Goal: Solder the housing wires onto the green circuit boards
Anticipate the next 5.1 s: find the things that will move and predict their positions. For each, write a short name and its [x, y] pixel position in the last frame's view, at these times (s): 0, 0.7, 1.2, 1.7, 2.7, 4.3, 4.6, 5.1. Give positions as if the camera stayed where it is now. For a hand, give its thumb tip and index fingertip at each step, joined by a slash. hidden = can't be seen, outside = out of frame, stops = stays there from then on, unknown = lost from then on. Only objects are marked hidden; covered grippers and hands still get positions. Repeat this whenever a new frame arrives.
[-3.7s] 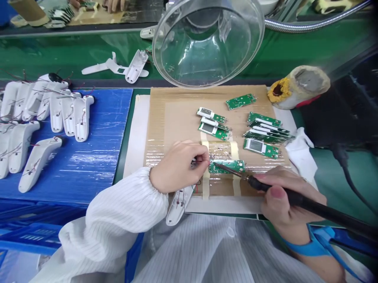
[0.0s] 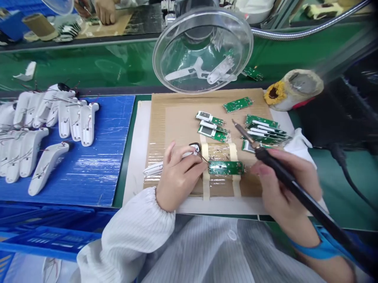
black soldering iron: hidden [263, 175] [269, 174] [275, 174] [268, 180] [262, 174] [262, 174] [298, 151]
white plastic housing with wires: [171, 163] [168, 162] [166, 160] [167, 158] [167, 160] [167, 155] stops
left hand: [202, 165]/[209, 166] [204, 163]/[204, 165] [204, 163]/[205, 166] [198, 169]/[202, 169] [203, 169]/[202, 172] [203, 160]/[204, 165] stops

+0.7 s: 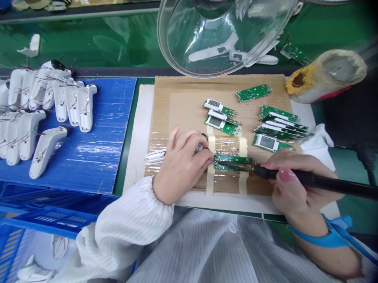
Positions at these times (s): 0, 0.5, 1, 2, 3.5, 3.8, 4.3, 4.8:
black soldering iron: [281, 175] [288, 176] [297, 176] [285, 181] [279, 174] [279, 174] [327, 151] outside
white plastic housing with wires: [171, 153] [169, 152] [171, 150] [170, 152] [171, 146] [171, 144] [171, 143] [173, 146]
left hand: [210, 157]/[210, 159] [210, 158]/[211, 160] [204, 164]/[209, 163] [209, 164]/[208, 167] [210, 154]/[211, 159] [211, 153]/[211, 159] [210, 155]/[211, 160] [201, 158]/[204, 159]

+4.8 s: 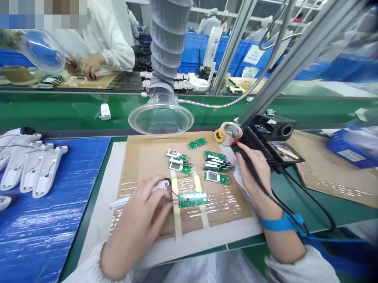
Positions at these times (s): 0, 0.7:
black soldering iron: [248, 162] [206, 218]
white plastic housing with wires: [141, 195] [187, 234]
left hand: [164, 202]/[168, 202] [183, 242]/[185, 243]
right hand: [242, 157]/[244, 146] [187, 255]/[193, 209]

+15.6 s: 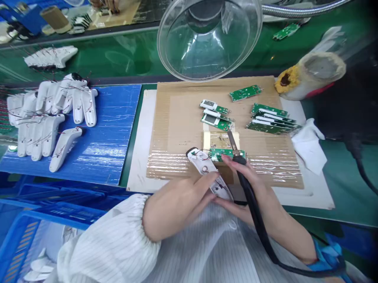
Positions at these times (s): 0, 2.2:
white plastic housing with wires: [210, 175] [213, 187]
left hand: [213, 197]/[219, 178] [219, 167]/[221, 168]

